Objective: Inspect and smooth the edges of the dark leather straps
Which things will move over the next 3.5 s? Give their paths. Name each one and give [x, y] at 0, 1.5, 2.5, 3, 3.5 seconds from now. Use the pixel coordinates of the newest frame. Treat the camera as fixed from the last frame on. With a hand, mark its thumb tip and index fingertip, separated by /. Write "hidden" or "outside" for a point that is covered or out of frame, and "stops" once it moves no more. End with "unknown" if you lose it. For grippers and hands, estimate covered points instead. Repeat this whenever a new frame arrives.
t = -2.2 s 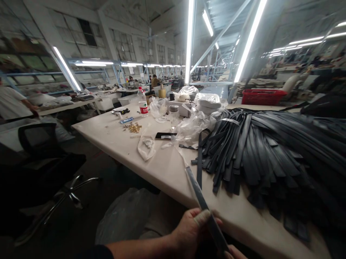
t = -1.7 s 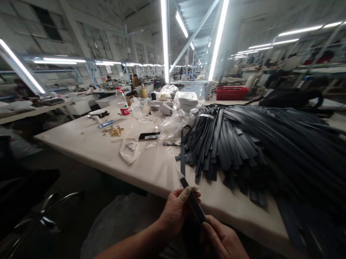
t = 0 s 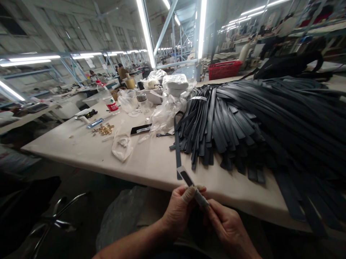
dark leather strap: [201, 199] [201, 200] [208, 187] [230, 193] [206, 193]
clear plastic sleeve: [202, 201] [204, 203] [221, 203] [236, 199] [195, 181]
left hand: [193, 182]/[198, 182] [188, 171]/[199, 177] [189, 152]/[197, 160] unknown
right hand: [203, 205]/[204, 220] [206, 210]/[212, 227] [230, 221]/[227, 228] [312, 257]/[256, 235] outside

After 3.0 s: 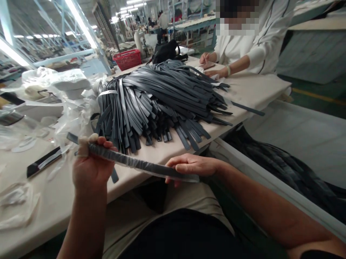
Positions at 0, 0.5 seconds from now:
dark leather strap: [138, 165] [133, 176]
clear plastic sleeve: [143, 166] [119, 174]
right hand: [175, 169]/[166, 177] [201, 185]/[195, 183]

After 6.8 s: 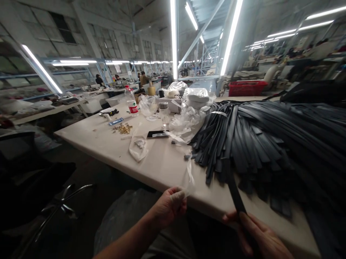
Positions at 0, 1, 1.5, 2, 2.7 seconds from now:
dark leather strap: [239, 206] [203, 197] [220, 190] [221, 197] [218, 201]
clear plastic sleeve: [188, 180] [199, 216] [203, 209] [209, 228] [213, 229]
left hand: [185, 192]/[181, 195] [195, 221]/[191, 227] [199, 221]/[197, 213] [203, 211]/[218, 225] [220, 234]/[222, 230]
right hand: [234, 209]/[219, 214] [202, 200]/[198, 202] [214, 195]/[208, 198] [216, 200]/[209, 203] [218, 207]/[209, 207]

